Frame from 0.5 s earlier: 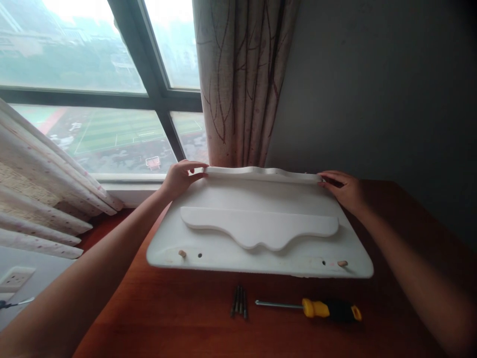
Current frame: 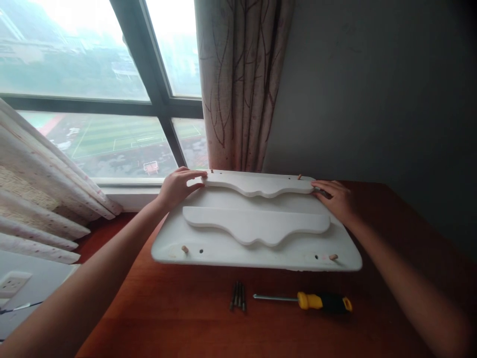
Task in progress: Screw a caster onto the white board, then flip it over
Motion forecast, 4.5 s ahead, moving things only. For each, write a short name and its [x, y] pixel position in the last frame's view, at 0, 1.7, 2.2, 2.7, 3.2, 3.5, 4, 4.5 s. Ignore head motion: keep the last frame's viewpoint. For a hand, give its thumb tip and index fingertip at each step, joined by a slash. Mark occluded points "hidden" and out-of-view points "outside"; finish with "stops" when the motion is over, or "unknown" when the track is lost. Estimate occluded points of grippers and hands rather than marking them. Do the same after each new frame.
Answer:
white board: [256, 223] [213, 199] stops
white wavy trim piece: [259, 184] [223, 173] stops
white wavy trim piece: [256, 224] [213, 200] stops
left hand: [205, 183]/[207, 176] [130, 201]/[137, 195] [136, 247]/[130, 235] [229, 312]/[236, 306] [239, 305]/[240, 284] [239, 307]/[240, 284] [228, 302]/[231, 285] [228, 300]/[228, 300]
right hand: [315, 191]/[310, 186] [293, 201]/[287, 195] [322, 261]/[313, 250] [324, 312]/[314, 301] [325, 312]/[314, 303] [325, 309]/[315, 300] stops

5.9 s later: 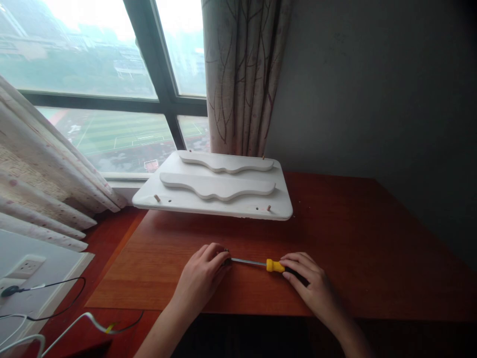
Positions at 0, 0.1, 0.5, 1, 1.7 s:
bunch of dark screws: [227, 262] [217, 257] [184, 243] [177, 239] [176, 236]
yellow and black screwdriver: [273, 266] [262, 262] [224, 245] [215, 242] [215, 240]
left hand: [226, 261]/[230, 259] [217, 257]/[221, 254] [184, 246]/[188, 239] [177, 243]/[180, 234] [176, 244]/[178, 235]
right hand: [286, 270]/[278, 266] [275, 267]/[267, 262] [235, 249]/[227, 244] [226, 246]/[220, 240] [227, 245]/[220, 239]

